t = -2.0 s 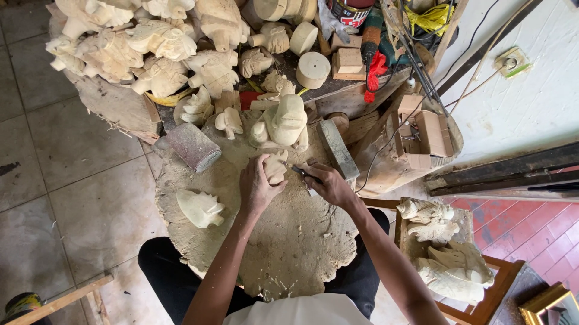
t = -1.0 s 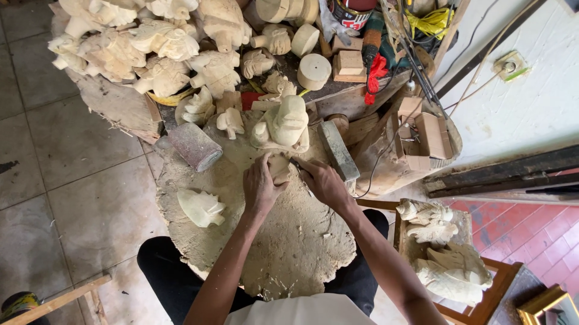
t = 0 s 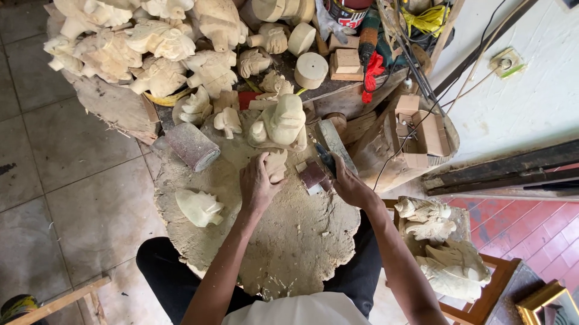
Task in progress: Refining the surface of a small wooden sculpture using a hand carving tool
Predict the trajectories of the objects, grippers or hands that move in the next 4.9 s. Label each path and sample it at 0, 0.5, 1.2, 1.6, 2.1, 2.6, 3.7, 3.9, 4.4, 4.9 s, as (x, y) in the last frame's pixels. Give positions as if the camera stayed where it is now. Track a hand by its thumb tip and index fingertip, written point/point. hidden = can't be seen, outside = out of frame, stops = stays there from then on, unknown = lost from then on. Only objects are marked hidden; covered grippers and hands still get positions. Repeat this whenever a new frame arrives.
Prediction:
small pale wooden sculpture: (275, 166) (275, 166) (275, 167) (276, 167) (281, 172) (282, 173) (283, 172) (281, 178) (283, 173) (281, 168)
small folded piece of sandpaper: (312, 176) (312, 176) (312, 176) (310, 173) (302, 168) (286, 160) (296, 159) (290, 167) (292, 159) (295, 148)
left hand: (286, 183)/(267, 154) (286, 184)/(267, 153) (280, 186)/(266, 153) (283, 187)/(267, 151) (287, 190)/(276, 159) (290, 190)/(277, 156) (292, 189)/(277, 156) (292, 192)/(279, 158) (291, 188)/(277, 155) (291, 185)/(276, 152)
right hand: (333, 182)/(330, 156) (333, 181)/(333, 142) (325, 176)/(325, 154) (311, 186)/(307, 174) (293, 171)/(294, 166) (291, 168)/(284, 164) (293, 163)/(284, 157) (294, 163)/(286, 157) (292, 160)/(284, 156) (287, 181)/(274, 175)

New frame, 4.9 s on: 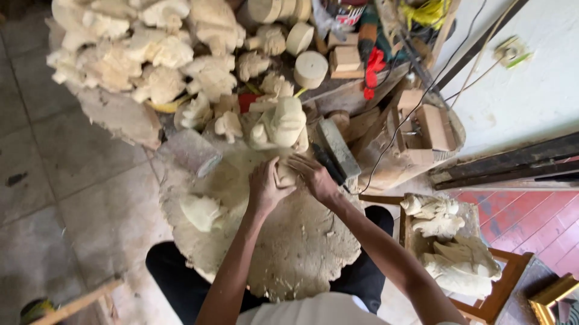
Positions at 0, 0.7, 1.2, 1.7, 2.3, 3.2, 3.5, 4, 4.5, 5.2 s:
small folded piece of sandpaper: (291, 163) (292, 165) (288, 170) (284, 175) (308, 181) (296, 176) (295, 173) (296, 169) (306, 179) (293, 172)
left hand: (295, 190)/(280, 158) (294, 195)/(277, 163) (296, 194)/(280, 161) (294, 194)/(282, 160) (293, 198)/(277, 161) (279, 177)/(271, 166) (293, 190)/(278, 158) (291, 192)/(282, 156) (289, 186)/(279, 163) (297, 192)/(282, 165)
right hand: (290, 187)/(278, 182) (299, 166)/(286, 163) (292, 176)/(286, 171) (295, 172)/(285, 165) (307, 170)/(302, 168) (301, 180)/(293, 171) (299, 179)/(291, 169) (300, 175)/(292, 167) (307, 173)/(300, 165) (295, 175)/(284, 172)

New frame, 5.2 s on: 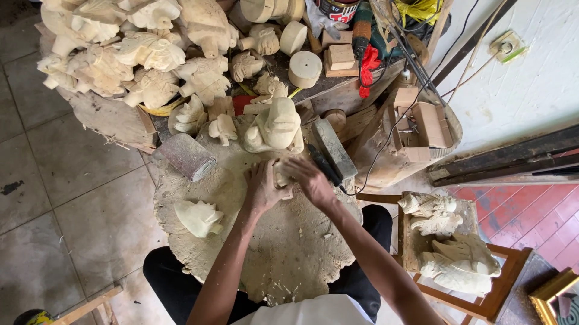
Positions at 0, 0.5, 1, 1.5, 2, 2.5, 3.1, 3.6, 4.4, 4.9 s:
small folded piece of sandpaper: (287, 169) (288, 164) (289, 160) (284, 166) (279, 172) (281, 173) hidden hidden hidden (302, 181)

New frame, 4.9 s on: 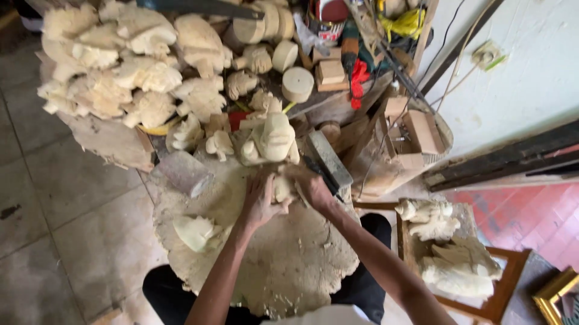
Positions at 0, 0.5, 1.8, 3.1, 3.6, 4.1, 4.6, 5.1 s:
small folded piece of sandpaper: (300, 191) hidden (277, 180) (277, 179) (277, 179) (276, 179) (282, 176) (282, 175)

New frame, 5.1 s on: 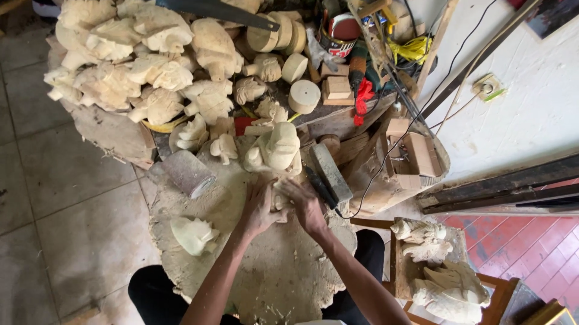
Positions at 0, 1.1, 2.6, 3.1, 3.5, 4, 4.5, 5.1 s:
small folded piece of sandpaper: (283, 188) (276, 192) (289, 182) (285, 187) (302, 199) (284, 192) stops
right hand: (285, 197)/(275, 192) (287, 199)/(280, 193) (289, 193)/(284, 194) (290, 191)/(280, 186) (301, 187)/(295, 180) (292, 193)/(281, 186) (290, 198)/(280, 192) (283, 200)/(278, 186)

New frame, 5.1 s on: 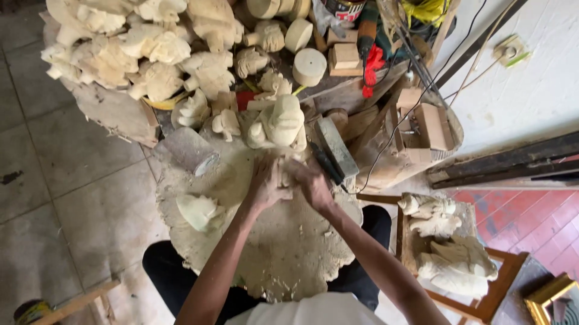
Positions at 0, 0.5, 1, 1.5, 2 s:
small folded piece of sandpaper: (291, 168) (283, 172) (288, 170) (306, 176) (308, 180)
right hand: (288, 179)/(283, 165) (291, 182)/(284, 176) (292, 173)/(281, 168) (304, 167)/(296, 161) (314, 163)/(305, 155)

